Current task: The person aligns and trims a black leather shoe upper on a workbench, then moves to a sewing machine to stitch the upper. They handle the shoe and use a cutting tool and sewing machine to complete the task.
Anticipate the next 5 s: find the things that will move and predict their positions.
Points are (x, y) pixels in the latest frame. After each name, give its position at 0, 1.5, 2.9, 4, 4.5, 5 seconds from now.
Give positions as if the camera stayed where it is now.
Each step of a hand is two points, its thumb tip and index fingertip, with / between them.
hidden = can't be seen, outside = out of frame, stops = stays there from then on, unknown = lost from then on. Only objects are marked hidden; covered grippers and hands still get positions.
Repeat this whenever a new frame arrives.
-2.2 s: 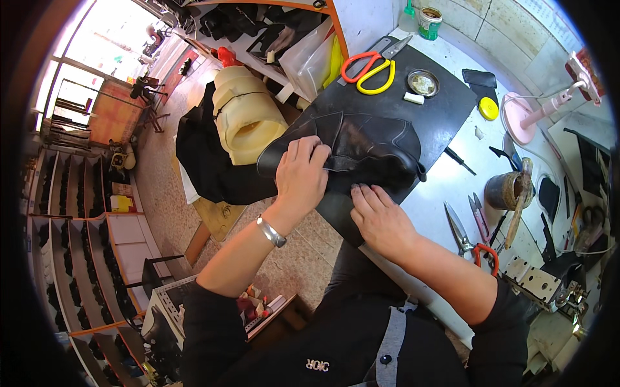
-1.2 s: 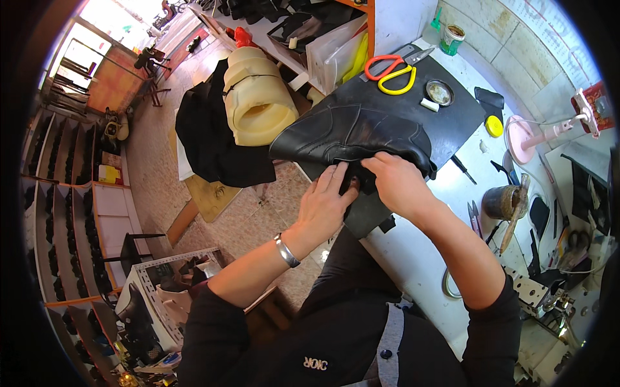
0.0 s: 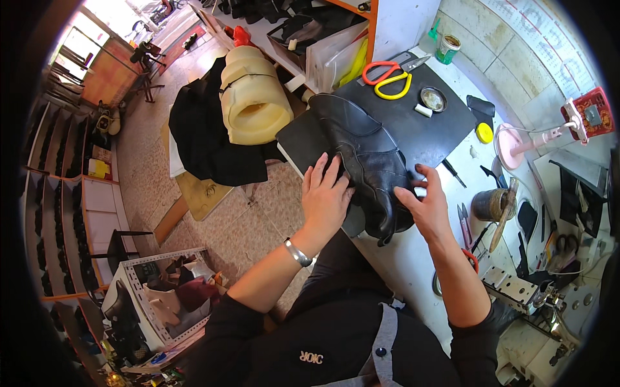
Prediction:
black leather shoe upper: (366, 164) (376, 161) (372, 156) stops
pink thread snips: (465, 224) (465, 224) (461, 220) (379, 189) stops
left hand: (348, 190)/(347, 174) (338, 192)/(345, 185) (361, 177)/(364, 171) stops
right hand: (396, 187)/(408, 171) (368, 203)/(366, 178) (460, 231)/(462, 227) (374, 191)/(375, 193) stops

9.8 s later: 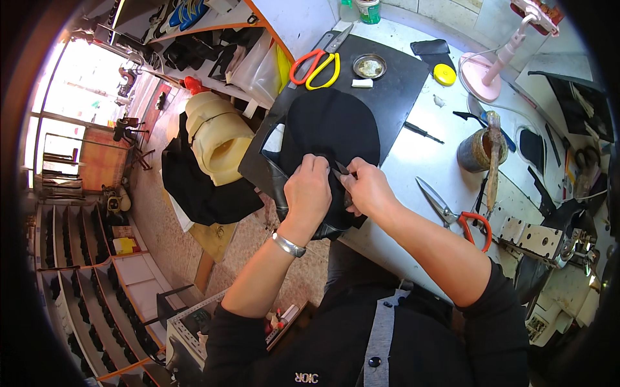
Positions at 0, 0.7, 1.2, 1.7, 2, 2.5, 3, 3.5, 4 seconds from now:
pink thread snips: (343, 173) (345, 171) (345, 171) (346, 173) (343, 172) (347, 173) (368, 165) (348, 174) (348, 173)
right hand: (342, 176)/(346, 178) (345, 175)/(348, 176) (343, 176)/(348, 176) (344, 174)/(348, 176) (341, 175)/(346, 176) (345, 175)/(349, 178) (367, 167)/(370, 173) (349, 179)/(354, 179) (348, 178)/(354, 179)

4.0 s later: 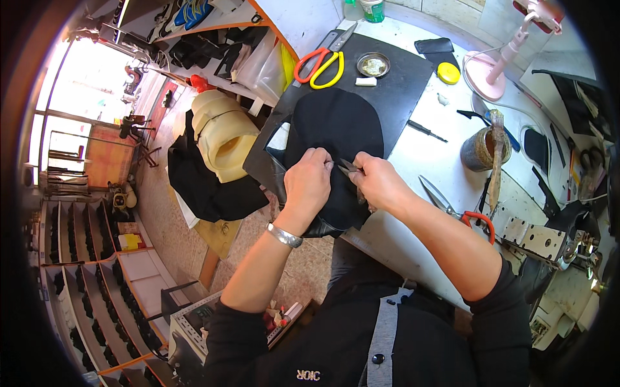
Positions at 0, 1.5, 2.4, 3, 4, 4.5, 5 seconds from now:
left hand: (329, 164)/(326, 162) (333, 169)/(334, 168) (333, 163)/(330, 162) (335, 169)/(332, 163) (348, 209)/(344, 187) (339, 172)/(334, 166) (335, 173)/(332, 166)

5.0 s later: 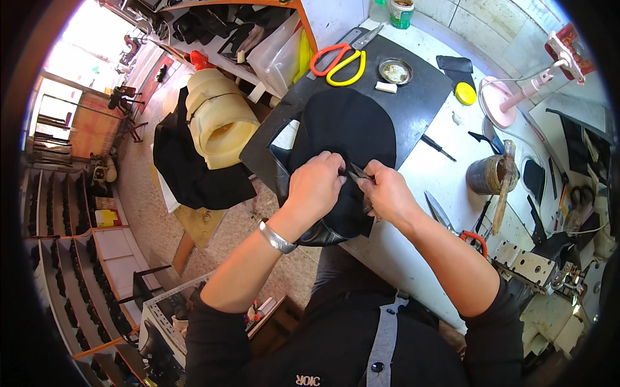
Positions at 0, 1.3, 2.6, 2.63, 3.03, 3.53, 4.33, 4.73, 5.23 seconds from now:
pink thread snips: (360, 175) (421, 189) (445, 188) stops
left hand: (340, 177)/(338, 169) (349, 218)/(350, 191) (327, 223)/(327, 194) (328, 224)/(327, 195) (317, 240)/(314, 215) (334, 229)/(332, 203) (330, 201)/(327, 192) (328, 198)/(325, 192) (322, 196)/(320, 191)
right hand: (361, 183)/(367, 185) (420, 203)/(424, 180) (363, 189)/(348, 169) (361, 190)/(346, 170) (359, 201)/(345, 189) (348, 196)/(345, 182) (353, 215)/(342, 195) (352, 214)/(339, 196) (350, 213)/(336, 194)

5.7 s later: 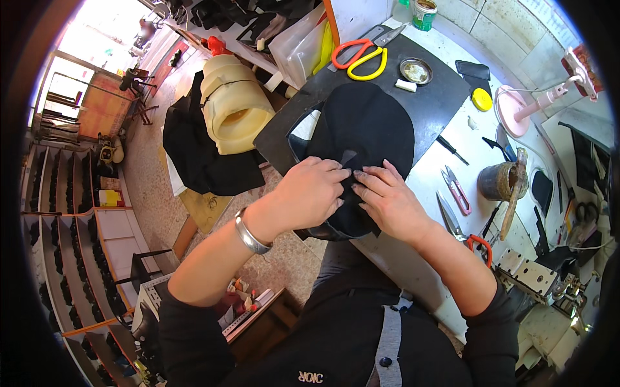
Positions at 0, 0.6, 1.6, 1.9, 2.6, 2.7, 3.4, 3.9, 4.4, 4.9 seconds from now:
black leather shoe upper: (356, 158) (354, 158) (357, 157) (358, 158) (359, 161) (359, 160) (356, 173) (371, 212) (387, 209) (405, 211)
left hand: (336, 202)/(338, 192) (335, 246)/(330, 210) (330, 239)/(331, 228) (324, 232)/(320, 215) (307, 163)/(307, 147) (304, 159)/(307, 138) (321, 216)/(298, 187) (345, 213)/(339, 202) (371, 212)/(360, 209) (380, 222)/(373, 208)
right hand: (366, 208)/(355, 186) (357, 207)/(350, 184) (355, 213)/(343, 189) (356, 247)/(345, 192) (360, 217)/(340, 195) (360, 217)/(340, 196) (375, 139)/(349, 155) (395, 160)/(363, 166) (431, 200)/(403, 185) (423, 206)/(406, 185)

